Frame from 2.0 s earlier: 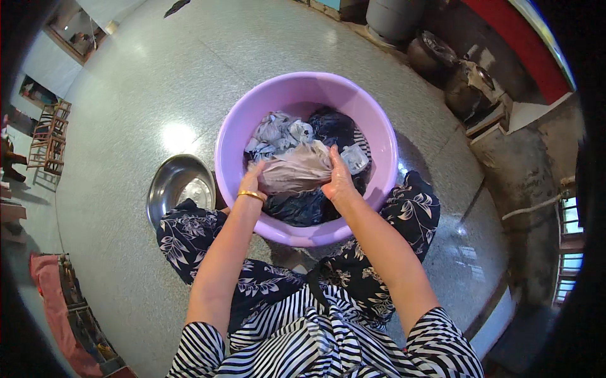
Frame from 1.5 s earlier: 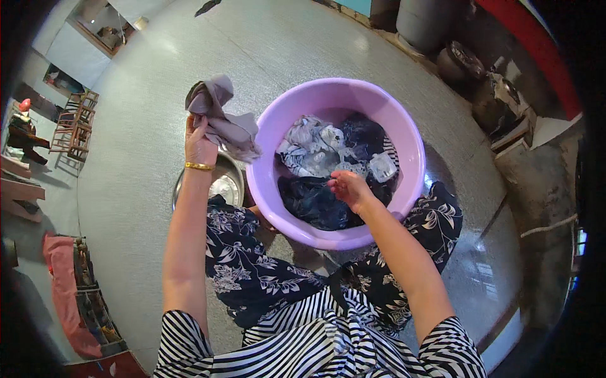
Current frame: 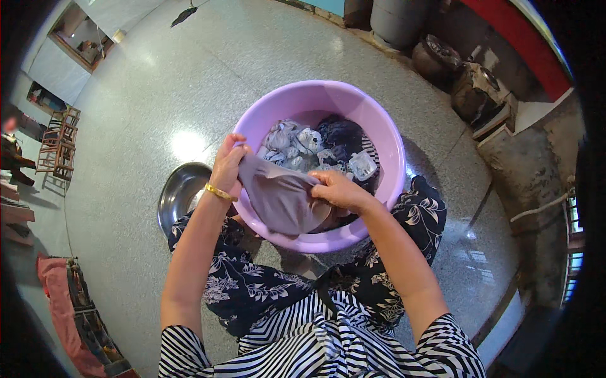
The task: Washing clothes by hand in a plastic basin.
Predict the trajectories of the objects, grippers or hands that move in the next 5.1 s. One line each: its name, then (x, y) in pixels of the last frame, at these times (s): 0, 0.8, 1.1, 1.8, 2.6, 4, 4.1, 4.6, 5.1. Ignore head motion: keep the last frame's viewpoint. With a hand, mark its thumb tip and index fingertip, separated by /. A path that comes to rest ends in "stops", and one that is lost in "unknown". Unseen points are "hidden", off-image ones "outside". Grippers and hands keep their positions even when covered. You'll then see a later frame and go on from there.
pale mauve undergarment: (284, 197) (312, 201) (311, 202) (299, 200) (292, 189) (287, 195) (285, 197) (297, 198) (288, 201)
left hand: (246, 153)/(246, 141) (295, 195)/(294, 171) (290, 182)/(277, 162) (303, 195)/(305, 186) (289, 164)/(297, 163) (256, 171)/(271, 173) (260, 173)/(275, 173) (265, 181)/(292, 187) (260, 186)/(274, 181)
right hand: (314, 192)/(300, 182) (318, 185)/(304, 180) (307, 179)/(300, 176) (309, 180)/(308, 172) (314, 162)/(300, 167) (310, 174)/(304, 176) (307, 175)/(301, 177) (308, 183)/(298, 180) (321, 172)/(320, 168)

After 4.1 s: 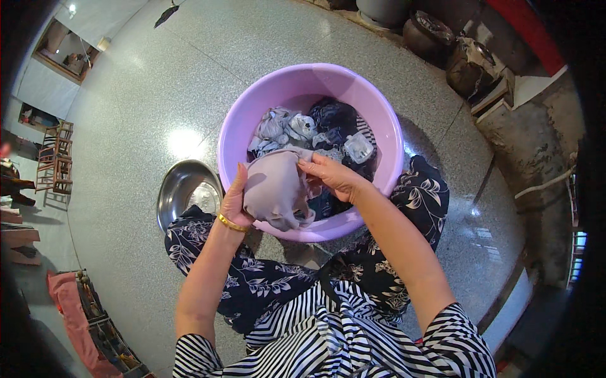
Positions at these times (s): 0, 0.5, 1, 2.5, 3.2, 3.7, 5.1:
pale mauve undergarment: (277, 188) (289, 188) (280, 191) (263, 181) (276, 172) (244, 173) (193, 201)
left hand: (249, 165)/(265, 164) (254, 173)/(284, 176) (251, 179)/(265, 172) (249, 184)/(251, 172) (264, 195)/(259, 177) (210, 164)/(218, 151) (243, 160)/(239, 145)
right hand: (298, 163)/(293, 165) (299, 171)/(289, 169) (313, 158)/(312, 154) (297, 186)/(285, 188) (318, 156)/(312, 163) (293, 190)/(282, 193) (298, 189)/(295, 174)

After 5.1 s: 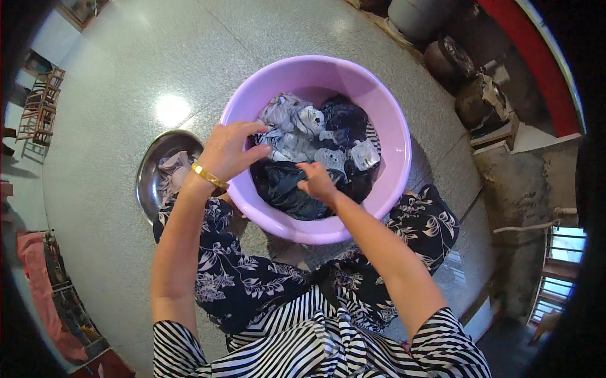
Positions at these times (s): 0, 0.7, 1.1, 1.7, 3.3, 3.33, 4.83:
dark green-black garment: (294, 189) (296, 189) (296, 190) (324, 150) (308, 174) (308, 175) (315, 180)
left hand: (263, 149)/(260, 130) (265, 149)/(262, 130) (265, 143)/(263, 125) (294, 133)/(295, 148) (306, 189)/(296, 164) (305, 189)/(295, 165) (308, 200)/(310, 184)
right hand: (299, 185)/(298, 168) (293, 205)/(292, 183) (301, 193)/(299, 180) (331, 144)/(325, 124) (316, 193)/(320, 171) (316, 194)/(320, 173) (361, 187)/(347, 180)

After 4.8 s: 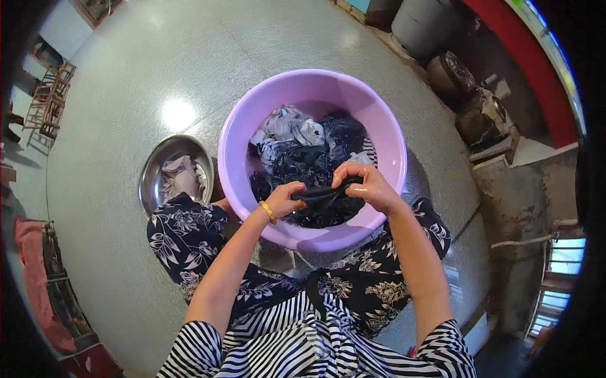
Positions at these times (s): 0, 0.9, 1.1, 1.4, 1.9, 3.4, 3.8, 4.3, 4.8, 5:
dark green-black garment: (311, 187) (310, 180) (308, 155) (298, 108) (320, 196) (309, 205) (308, 203) (301, 204) (297, 209) (296, 208)
left hand: (303, 207)/(305, 192) (266, 144)/(270, 142) (263, 112)/(268, 104) (253, 63)/(253, 35) (299, 180)/(294, 166) (274, 197)/(278, 199) (276, 195)/(280, 198) (261, 198)/(268, 200) (282, 209)/(280, 204) (283, 217)/(280, 201)
right hand: (353, 193)/(340, 187) (355, 190)/(339, 164) (352, 180)/(342, 153) (352, 157)/(348, 141) (351, 161)/(339, 163) (342, 169)/(346, 170) (340, 163)/(345, 167) (298, 198)/(298, 196) (314, 204)/(309, 195) (307, 205)/(301, 193)

